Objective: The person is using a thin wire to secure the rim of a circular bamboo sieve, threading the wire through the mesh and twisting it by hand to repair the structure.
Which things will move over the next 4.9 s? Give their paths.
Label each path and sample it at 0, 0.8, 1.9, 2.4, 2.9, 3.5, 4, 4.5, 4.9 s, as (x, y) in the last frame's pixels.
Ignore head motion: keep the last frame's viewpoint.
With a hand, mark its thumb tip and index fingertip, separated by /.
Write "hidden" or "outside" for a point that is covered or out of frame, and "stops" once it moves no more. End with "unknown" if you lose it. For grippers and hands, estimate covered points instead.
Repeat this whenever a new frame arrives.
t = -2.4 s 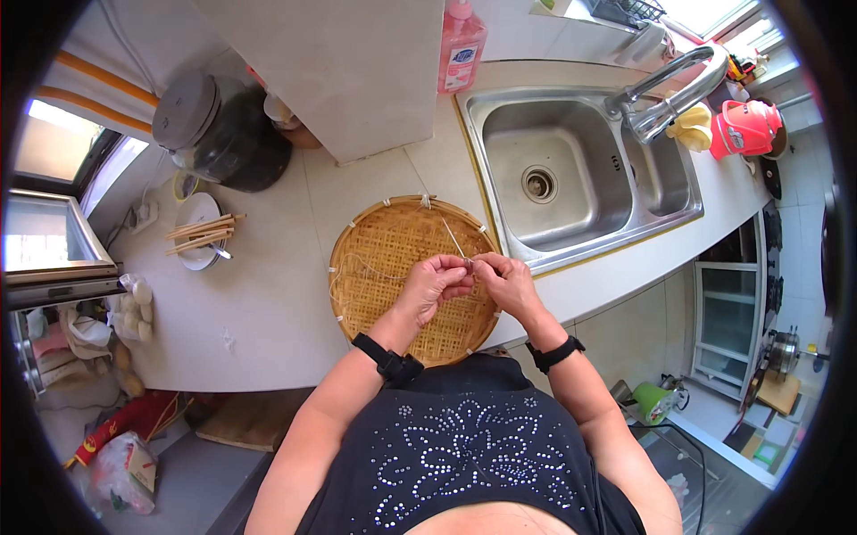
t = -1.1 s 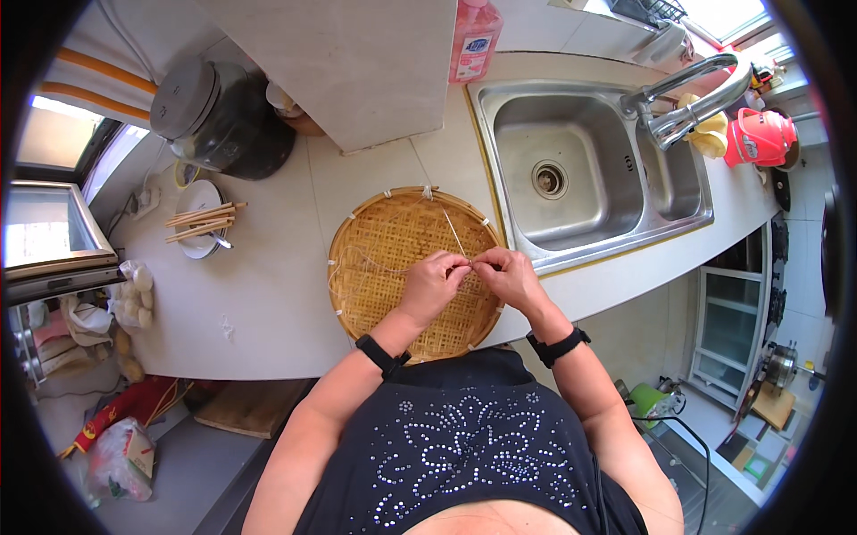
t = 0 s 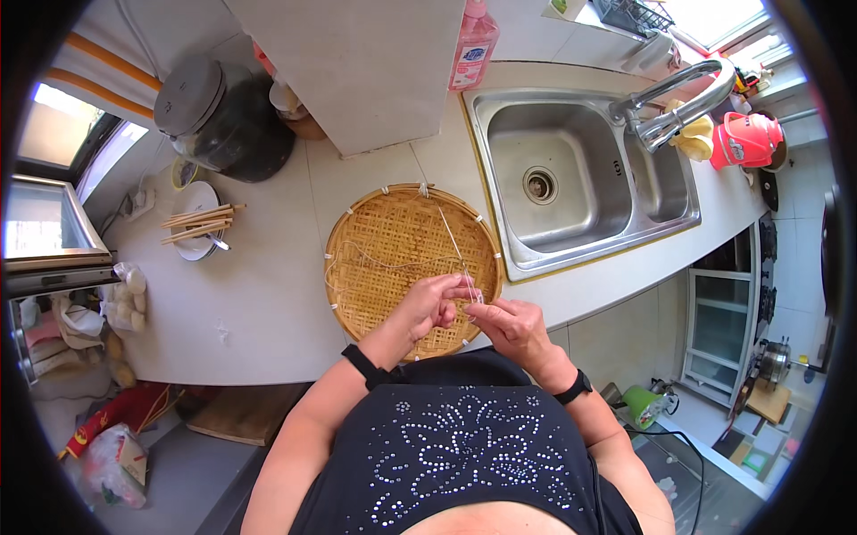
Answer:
long metal wire needle: (449, 230) (449, 230) (449, 230) (449, 230) (449, 230) (449, 230) (449, 230) (449, 230) (496, 165)
thin white string: (474, 294) (468, 297) (464, 306) (483, 283) (476, 283) (472, 280) (438, 264) (448, 266) (448, 266)
left hand: (459, 280)/(470, 281) (449, 281)/(458, 288) (463, 295)/(464, 299) (480, 299)/(488, 285) (453, 284)/(450, 289) (403, 239)/(405, 244) (424, 207)/(423, 180) (433, 217)/(435, 207) (437, 225)/(440, 218)
right hand: (476, 317)/(473, 310) (470, 330)/(464, 323) (463, 332)/(460, 326) (492, 291)/(486, 305) (506, 293)/(503, 291) (530, 316)/(532, 314) (473, 305)/(487, 286) (494, 214)/(504, 213) (489, 163)/(483, 172)

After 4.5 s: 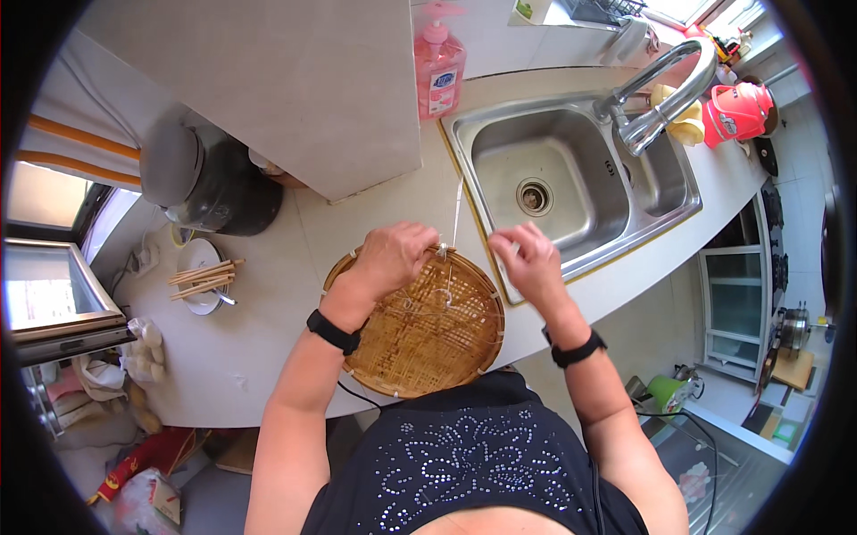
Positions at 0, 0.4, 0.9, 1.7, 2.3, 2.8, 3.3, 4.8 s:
round bamboo sieve: (414, 318) (412, 327) (420, 334) (415, 339) (405, 334) (399, 335) stops
long metal wire needle: (454, 234) (485, 192) (485, 240) (533, 212) hidden hidden hidden (421, 234)
thin white string: (445, 300) (445, 300) (445, 300) (480, 292) (548, 248) (529, 263) (491, 240) (508, 263)
left hand: (428, 253)/(429, 244) (432, 262)/(434, 257) (444, 273)/(443, 268) (449, 279)/(454, 274) (427, 267)/(435, 261) (421, 274)/(420, 261) (420, 284)/(423, 263) (419, 271)/(416, 266)
right hand: (487, 244)/(499, 240) (477, 193)/(472, 202) (478, 243)/(472, 242) (532, 205)/(516, 207) (656, 218)/(655, 225) (632, 230)/(620, 210) (501, 227)/(498, 238) (442, 272)/(441, 273)

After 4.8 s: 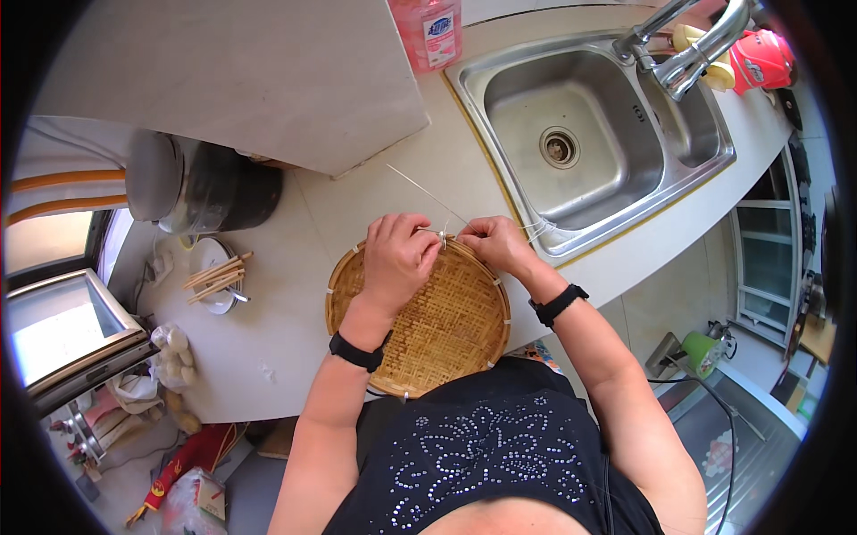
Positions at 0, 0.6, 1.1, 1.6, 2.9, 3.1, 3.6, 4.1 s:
long metal wire needle: (435, 199) (475, 205) (489, 216) (468, 192) (477, 225) (475, 231) (448, 272) (536, 188)
thin white string: (533, 230) (534, 227) (541, 226) (528, 222) (528, 244) (534, 232) (507, 262) (495, 275)
left hand: (434, 245)/(430, 240) (433, 249)/(433, 228) (452, 248)/(452, 239) (451, 254)/(449, 243) (431, 244)/(439, 233) (438, 244)/(441, 234) (435, 230)/(436, 226) (431, 230)/(437, 225)
right hand: (462, 241)/(461, 241) (463, 224)/(464, 233) (482, 194)/(483, 216) (453, 183)/(462, 207) (475, 279)/(476, 271) (469, 257)/(471, 256) (480, 314)/(477, 325) (520, 211)/(500, 227)

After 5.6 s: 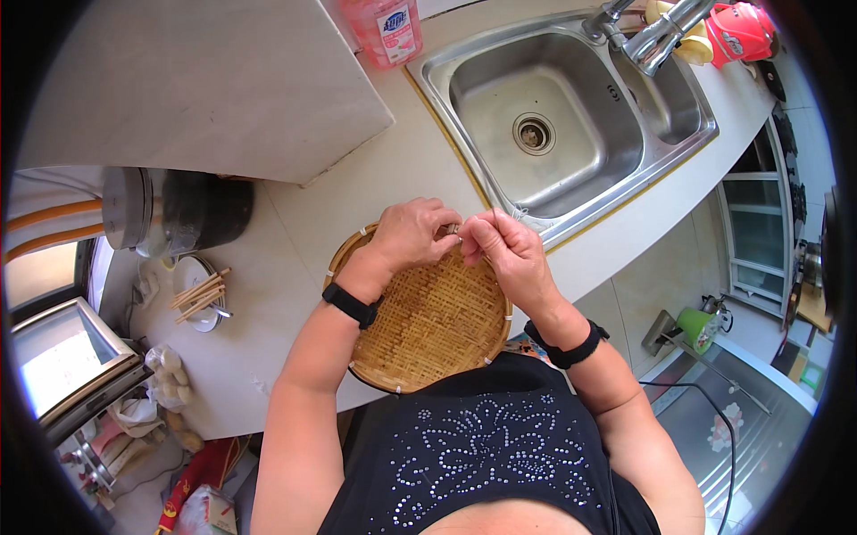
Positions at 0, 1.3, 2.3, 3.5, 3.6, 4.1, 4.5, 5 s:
round bamboo sieve: (419, 306) (426, 304) (407, 314) (405, 311) (407, 311) (402, 315) stops
long metal wire needle: (487, 207) (517, 230) (441, 287) (462, 181) (452, 204) (416, 286) (381, 235) (395, 244)
thin white string: (520, 214) (497, 238) (490, 251) (503, 221) (469, 235) (474, 235) (459, 235) (469, 237)
left hand: (457, 240)/(452, 226) (464, 212)/(454, 209) (412, 241)/(415, 231) (411, 234)/(416, 226) (410, 236)/(414, 226) (405, 234)/(411, 230) (412, 242)/(419, 240) (421, 247)/(419, 232)
right hand: (476, 221)/(464, 232) (499, 258)/(485, 269) (427, 273)/(417, 288) (449, 190)/(443, 201) (391, 236)/(387, 251) (411, 239)/(404, 258) (373, 258)/(371, 279) (389, 278)/(382, 295)

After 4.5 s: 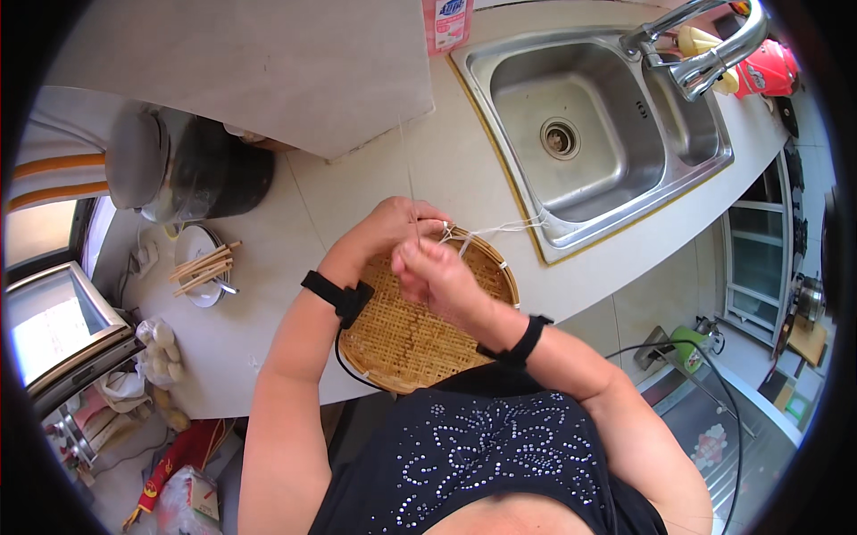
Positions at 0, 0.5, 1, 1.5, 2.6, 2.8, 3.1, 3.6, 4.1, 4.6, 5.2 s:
round bamboo sieve: (426, 308) (426, 310) (430, 311) (437, 316) (432, 322) (434, 295) (484, 268) (531, 257) (541, 254) (542, 249) (528, 276)
long metal wire needle: (415, 221) (424, 232) (386, 276) hidden (473, 275) (518, 275) (585, 289) (510, 276) (500, 310) (509, 282) (494, 240)
thin white string: (495, 229) (498, 233) (502, 232) (489, 232) (505, 261) (482, 260) (504, 244) (489, 265) (477, 248) (472, 234) (482, 263)
left hand: (440, 232)/(445, 231) (447, 238)/(446, 223) (455, 228)/(450, 225) (463, 245)/(463, 230) (435, 242)/(442, 230) (427, 205)/(431, 193) (427, 192)/(423, 177) (429, 216)/(421, 201) (421, 215)/(412, 199) (411, 205)/(410, 190) (454, 241)/(465, 216)
right hand: (404, 243)/(400, 265) (415, 266)/(406, 284) (417, 282)/(417, 277) (476, 162)/(465, 174) (469, 319)/(464, 333) (507, 293)/(488, 306) (565, 309)/(557, 323) (540, 318)/(525, 319) (529, 302)/(515, 304) (533, 302)/(524, 290) (526, 289)/(506, 290)

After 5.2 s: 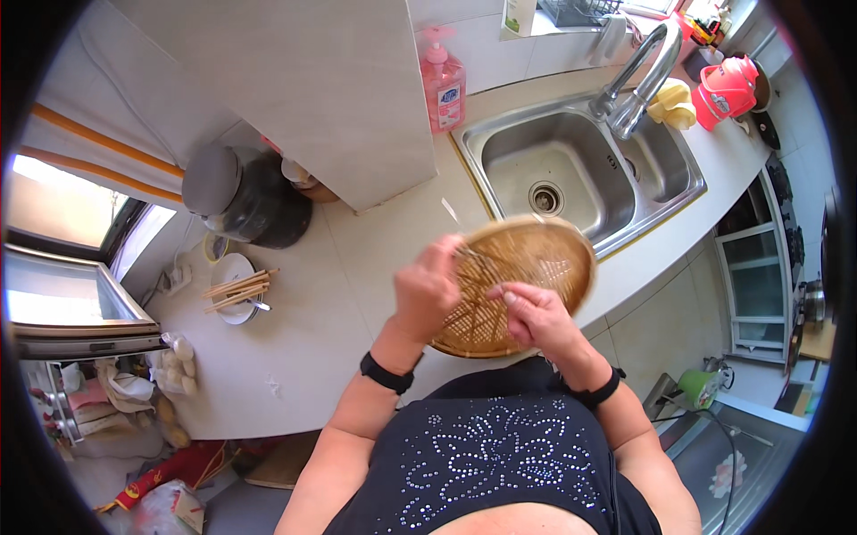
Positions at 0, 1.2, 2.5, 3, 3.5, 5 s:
round bamboo sieve: (506, 286) (512, 306) (509, 320) (509, 332) (512, 338) (483, 322)
long metal wire needle: (479, 261) (495, 165) (564, 222) (590, 222) (614, 227) (587, 255)
thin white string: (471, 278) (501, 309) (502, 321) (529, 327) (547, 292) (558, 242)
left hand: (450, 263)/(457, 242) (512, 228)/(524, 214) (531, 277)/(544, 265) (543, 302)/(553, 296) (538, 304)/(553, 297) (501, 250)/(517, 240)
right hand: (506, 297)/(491, 300) (532, 208)/(530, 221) (567, 220)/(552, 218) (592, 217)/(587, 210) (631, 211)/(626, 204) (593, 216)/(584, 226)

